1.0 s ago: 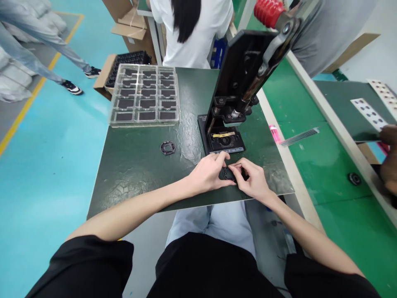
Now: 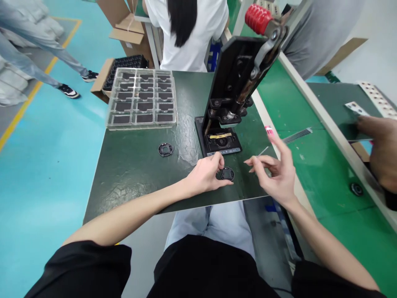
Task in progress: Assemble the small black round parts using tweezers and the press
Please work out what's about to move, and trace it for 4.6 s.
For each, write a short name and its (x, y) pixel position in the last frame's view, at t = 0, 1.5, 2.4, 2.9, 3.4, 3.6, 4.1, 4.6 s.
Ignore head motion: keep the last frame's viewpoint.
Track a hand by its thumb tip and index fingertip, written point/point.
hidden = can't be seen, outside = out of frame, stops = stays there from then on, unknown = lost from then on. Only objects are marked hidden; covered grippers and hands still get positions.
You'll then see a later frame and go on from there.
black round watch-case part: (226, 174) (226, 174) (226, 174) (225, 174) (226, 175) (227, 174) (223, 140) (222, 140)
thin silver tweezers: (263, 151) (230, 164) (238, 167) (233, 167) (246, 158) stops
left hand: (232, 185)/(221, 167) (231, 186)/(223, 168) (231, 185)/(222, 168) (231, 185)/(222, 168) (230, 185)/(222, 168) (230, 184)/(222, 167) (226, 148)/(215, 136) (224, 150)/(214, 139)
right hand: (253, 161)/(263, 137) (234, 166)/(232, 168) (233, 168)/(236, 169) (232, 170)/(236, 174) (246, 156)/(250, 158) (245, 157)/(245, 153) (243, 159)/(241, 157) (254, 152)/(246, 153)

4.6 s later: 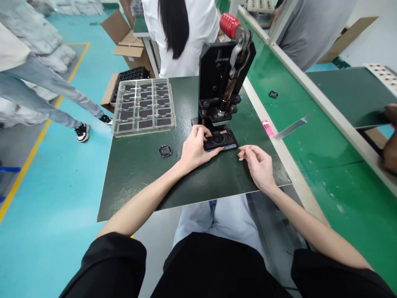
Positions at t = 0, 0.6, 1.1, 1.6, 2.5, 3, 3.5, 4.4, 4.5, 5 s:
black round watch-case part: (217, 138) (217, 138) (217, 138) (217, 138) (221, 135) (354, 141) (352, 138) (348, 133) stops
black round watch-case part: (273, 94) (273, 94) (273, 94) (273, 94) (273, 94) (273, 94) (273, 94) (306, 144) (278, 148) (223, 160)
red-handled press lever: (230, 25) (229, 27) (248, 97) (232, 27) (229, 23) stops
left hand: (220, 148)/(209, 137) (219, 150)/(198, 123) (219, 150)/(197, 125) (220, 150)/(198, 125) (214, 148)/(198, 125) (214, 145)/(197, 125) (213, 145)/(196, 124) (224, 168)/(229, 165) (225, 169)/(230, 165) (230, 174)/(229, 161)
right hand: (246, 146)/(240, 149) outside/(243, 13) (237, 110)/(241, 96) (255, 0)/(246, 46) (216, 140)/(227, 138) (336, 142)/(347, 145) unknown

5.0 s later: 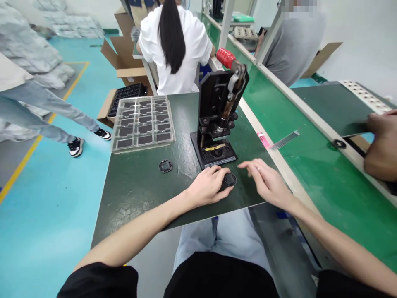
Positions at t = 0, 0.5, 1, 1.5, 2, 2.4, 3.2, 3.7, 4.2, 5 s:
thin silver tweezers: hidden hidden (236, 145) hidden hidden hidden hidden hidden hidden (247, 165)
right hand: (249, 167)/(236, 168) (218, 143)/(212, 147) (232, 146)/(233, 153) (234, 173)/(236, 180) (234, 174)/(237, 181) (234, 173)/(237, 181) (234, 175)/(234, 178) (233, 177)/(236, 184) (234, 176)/(238, 184) (244, 168)/(245, 157)

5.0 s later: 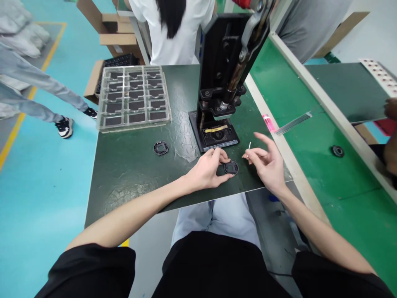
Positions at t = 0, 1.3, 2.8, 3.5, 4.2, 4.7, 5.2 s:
black round watch-case part: (230, 168) (229, 168) (218, 132) stops
red-handled press lever: (243, 2) (243, 2) (243, 2) (249, 50) (253, 88) (248, 88) (248, 88)
thin silver tweezers: (249, 148) (232, 160) (277, 161) hidden hidden hidden hidden
left hand: (232, 176)/(226, 162) (231, 176)/(226, 160) (221, 139)/(209, 125) (216, 146)/(195, 125) (218, 146)/(195, 126) (213, 144)/(198, 130) (212, 143)/(201, 130)
right hand: (246, 151)/(247, 140) (233, 160)/(231, 164) (285, 153)/(272, 157) unknown

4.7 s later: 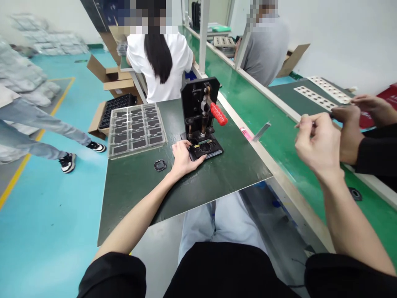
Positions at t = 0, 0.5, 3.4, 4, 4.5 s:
black round watch-case part: (205, 147) (205, 147) (185, 183) (201, 147) (204, 147)
left hand: (204, 156)/(190, 147) (203, 156)/(192, 147) (190, 184)/(188, 175) (206, 152)/(199, 143) (208, 151)/(201, 142)
right hand: (300, 119)/(296, 130) (284, 103)/(268, 110) (298, 146)/(294, 143) (219, 147)/(212, 150) (233, 151)/(227, 157)

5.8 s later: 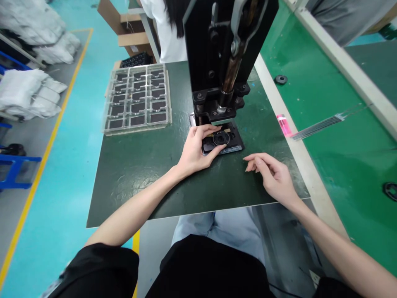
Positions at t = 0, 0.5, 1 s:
black round watch-case part: (220, 138) (220, 138) (236, 163)
left hand: (222, 145)/(217, 129) (223, 146)/(216, 131) (234, 173)/(234, 157)
right hand: (255, 158)/(245, 162) (254, 158)/(245, 161) outside

